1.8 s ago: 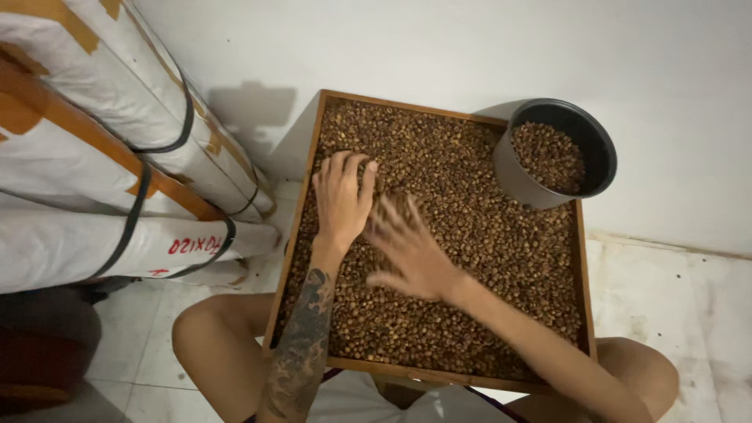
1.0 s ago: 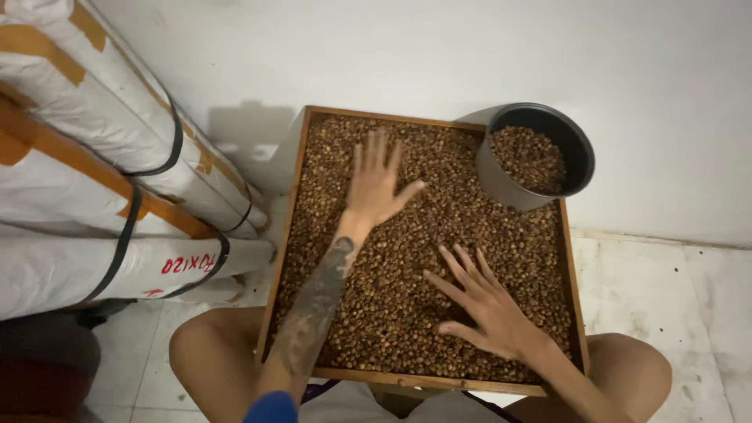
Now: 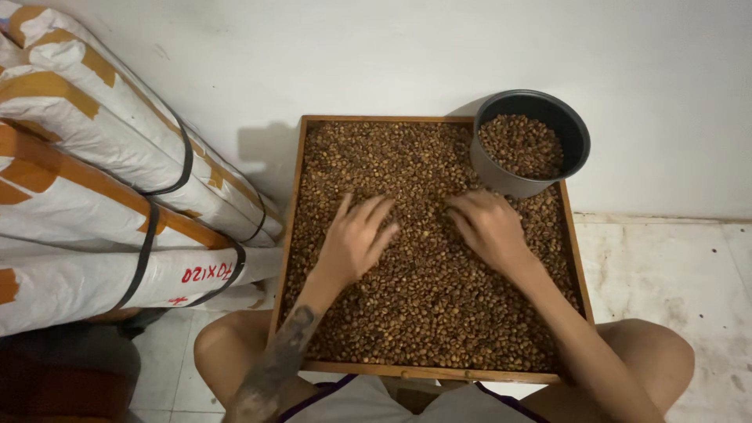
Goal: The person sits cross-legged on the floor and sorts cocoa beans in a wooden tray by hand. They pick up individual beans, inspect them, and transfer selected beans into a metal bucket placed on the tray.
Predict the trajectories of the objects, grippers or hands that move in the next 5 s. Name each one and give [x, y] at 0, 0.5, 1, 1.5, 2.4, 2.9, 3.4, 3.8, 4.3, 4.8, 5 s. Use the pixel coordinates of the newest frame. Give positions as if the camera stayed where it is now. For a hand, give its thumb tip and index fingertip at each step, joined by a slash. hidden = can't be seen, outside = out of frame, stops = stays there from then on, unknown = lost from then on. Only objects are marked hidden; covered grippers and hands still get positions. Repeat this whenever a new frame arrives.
left hand: [398, 229]/[392, 201] [420, 200]/[426, 194] [381, 172]/[390, 180] [409, 195]/[406, 192] [419, 210]/[415, 210] [385, 190]/[401, 199] [399, 192]/[398, 183] [370, 184]/[366, 176] [371, 183]/[372, 187] [366, 180]/[370, 194] [376, 201]/[367, 196]
right hand: [452, 213]/[448, 204] [461, 183]/[455, 181] [430, 191]/[430, 190] [426, 198]/[419, 189] [444, 201]/[443, 202] [430, 210]/[429, 202] [443, 184]/[437, 194] [410, 199]/[408, 195] [417, 201]/[417, 199] [439, 181]/[429, 191] [418, 184]/[415, 196]

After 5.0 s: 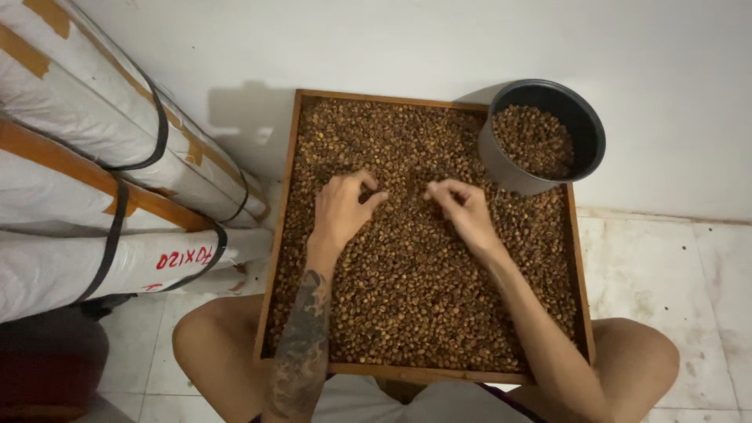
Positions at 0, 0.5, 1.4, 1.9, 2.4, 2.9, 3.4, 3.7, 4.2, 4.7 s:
left hand: [382, 196]/[371, 189] [374, 191]/[366, 187] [337, 165]/[348, 182] [365, 200]/[363, 195] [335, 156]/[354, 180] [374, 215]/[366, 206] [351, 173]/[361, 196] [384, 207]/[375, 208] [368, 186]/[369, 205] [383, 206]/[379, 207]
right hand: [430, 181]/[424, 193] [398, 184]/[397, 181] [389, 182]/[388, 181] [373, 212]/[373, 205] [387, 211]/[378, 211] [415, 199]/[406, 206] [384, 238]/[385, 230] [423, 192]/[410, 202] [394, 213]/[390, 205] [412, 192]/[405, 203]

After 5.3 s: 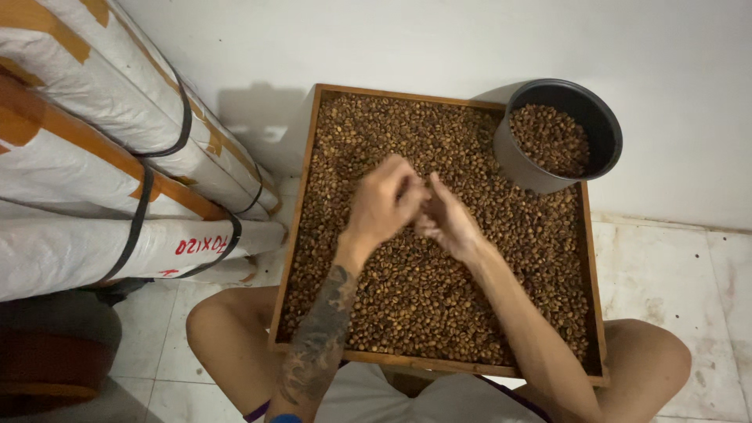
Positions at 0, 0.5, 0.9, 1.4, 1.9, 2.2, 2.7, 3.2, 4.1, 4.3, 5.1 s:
left hand: [421, 186]/[414, 187] [425, 173]/[427, 173] [421, 172]/[421, 165] [423, 188]/[421, 185] [479, 227]/[473, 217] [474, 224]/[469, 219] [479, 224]/[484, 228] [492, 246]/[483, 243] [490, 226]/[488, 224] [476, 218]/[480, 225] [478, 213]/[477, 204]
right hand: [432, 173]/[402, 196] [459, 155]/[456, 185] [578, 80]/[547, 103] [490, 221]/[492, 215] [495, 236]/[500, 221] [510, 230]/[511, 220] [506, 234]/[506, 233] [556, 217]/[536, 229] [558, 221]/[544, 222] [511, 227]/[515, 218] [562, 219]/[547, 222]

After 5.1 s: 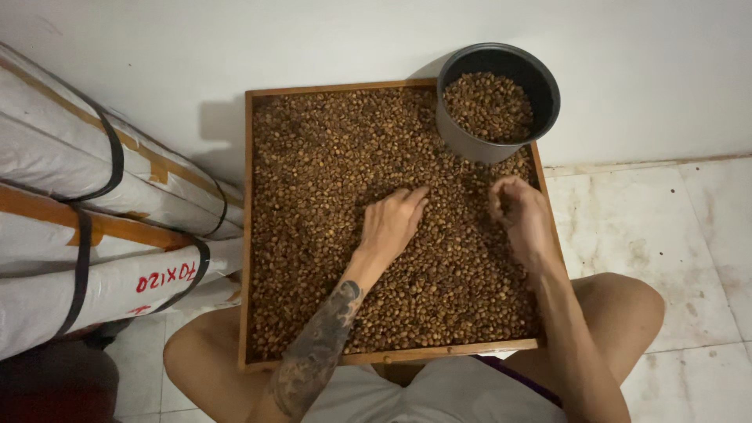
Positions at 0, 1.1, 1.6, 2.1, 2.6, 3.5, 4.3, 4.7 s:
left hand: [423, 197]/[422, 188] [424, 207]/[423, 206] [429, 214]/[422, 229] [417, 210]/[423, 221] [431, 215]/[428, 219] [426, 198]/[416, 223] [422, 207]/[420, 195] [403, 191]/[400, 175]
right hand: [507, 187]/[492, 193] [442, 204]/[442, 200] [469, 207]/[467, 217] [493, 190]/[475, 213] [446, 225]/[441, 222] [472, 201]/[464, 221] [486, 163]/[493, 213] [514, 47]/[486, 85]

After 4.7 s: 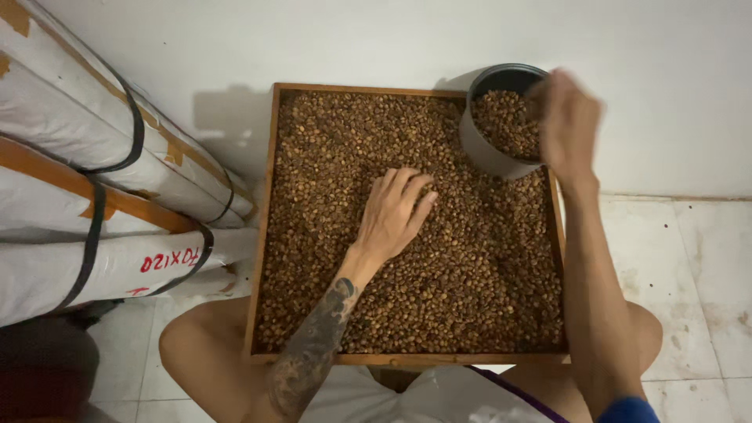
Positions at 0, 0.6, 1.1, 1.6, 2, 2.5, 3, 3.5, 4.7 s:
pile of brown cocoa beans: [411, 220] [414, 225] [420, 226] [432, 226] [429, 225] [420, 222] stops
left hand: [433, 195]/[430, 180] [385, 175]/[347, 143] [494, 243]/[480, 185] [388, 291]/[341, 236] [415, 234]/[378, 181] [504, 295]/[497, 242] [434, 227]/[424, 174] [407, 187]/[405, 174] [409, 194]/[398, 200]
right hand: [563, 69]/[525, 102] [459, 176]/[457, 187] [488, 169]/[487, 187] [487, 175]/[490, 191] [474, 176]/[476, 194] [482, 168]/[490, 193] [472, 173]/[475, 193] [418, 219]/[427, 205] [432, 201]/[424, 201]

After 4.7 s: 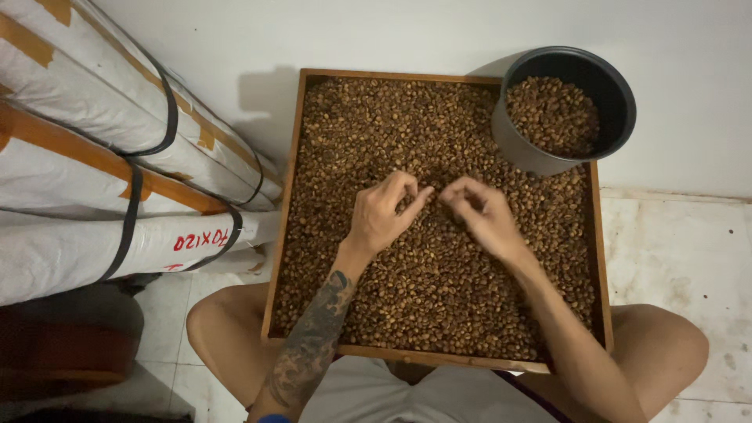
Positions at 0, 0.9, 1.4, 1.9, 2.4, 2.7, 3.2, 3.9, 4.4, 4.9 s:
left hand: [425, 189]/[413, 195] [409, 200]/[419, 178] [416, 190]/[420, 154] [401, 179]/[412, 177] [402, 181]/[395, 166] [399, 181]/[394, 177] [380, 171]/[394, 183] [384, 171]/[384, 172] [384, 172]/[378, 159] [376, 163]/[382, 183]
right hand: [450, 197]/[442, 196] [436, 211]/[439, 204] [460, 186]/[449, 189] [453, 197]/[447, 201] [444, 199]/[448, 191] [451, 194]/[454, 198] [464, 185]/[453, 193] [479, 176]/[468, 187] [451, 192]/[453, 192] [470, 172]/[461, 184]

